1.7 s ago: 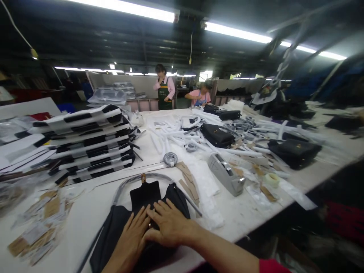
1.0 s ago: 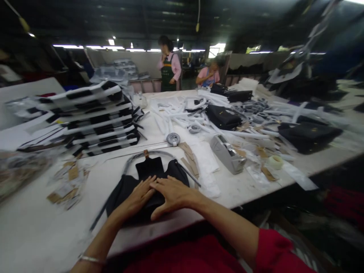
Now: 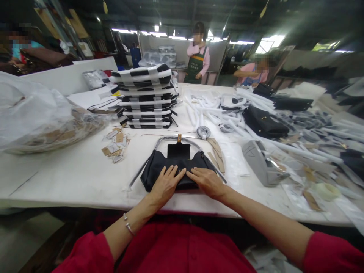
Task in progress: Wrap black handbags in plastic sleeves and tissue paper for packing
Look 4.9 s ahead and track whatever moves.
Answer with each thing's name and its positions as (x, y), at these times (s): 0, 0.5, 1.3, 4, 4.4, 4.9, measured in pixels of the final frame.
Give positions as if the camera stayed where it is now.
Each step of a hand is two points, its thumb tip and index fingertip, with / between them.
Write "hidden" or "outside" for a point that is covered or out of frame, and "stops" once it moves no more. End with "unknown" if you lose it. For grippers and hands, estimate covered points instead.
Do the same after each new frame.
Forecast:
left hand: (171, 181)/(184, 170) (184, 193)/(184, 171) (180, 172)/(180, 157) (183, 171)/(184, 162) stops
right hand: (194, 180)/(185, 175) (174, 186)/(175, 166) (174, 187)/(175, 165) outside/(262, 266) outside outside

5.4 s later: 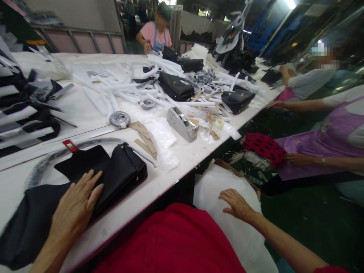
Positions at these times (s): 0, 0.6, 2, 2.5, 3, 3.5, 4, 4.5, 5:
black handbag: (80, 193) (80, 195) hidden (95, 196) (96, 192) (85, 199) (85, 197) (82, 199) (85, 197)
white tissue paper sheet: (230, 216) (231, 214) (88, 215) (42, 213) (48, 198) (56, 202) (55, 199) (53, 200) (53, 203)
right hand: (225, 210)/(219, 200) (228, 231)/(212, 211) (73, 146)/(101, 140) (50, 186)/(26, 180) (97, 207)/(84, 204) (103, 215)/(85, 206) (82, 206)/(78, 196) (107, 224)/(77, 206) (112, 217)/(84, 201)

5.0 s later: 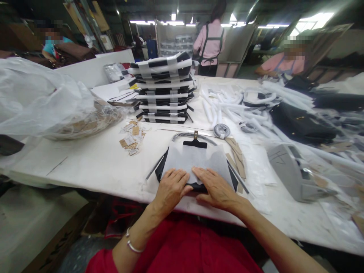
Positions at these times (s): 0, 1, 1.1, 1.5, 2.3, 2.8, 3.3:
right hand: (200, 196)/(192, 170) (212, 181)/(206, 174) (209, 185)/(204, 173) (198, 191)/(194, 171) (199, 196)/(194, 173) (198, 195)/(194, 174) (197, 193)/(195, 174)

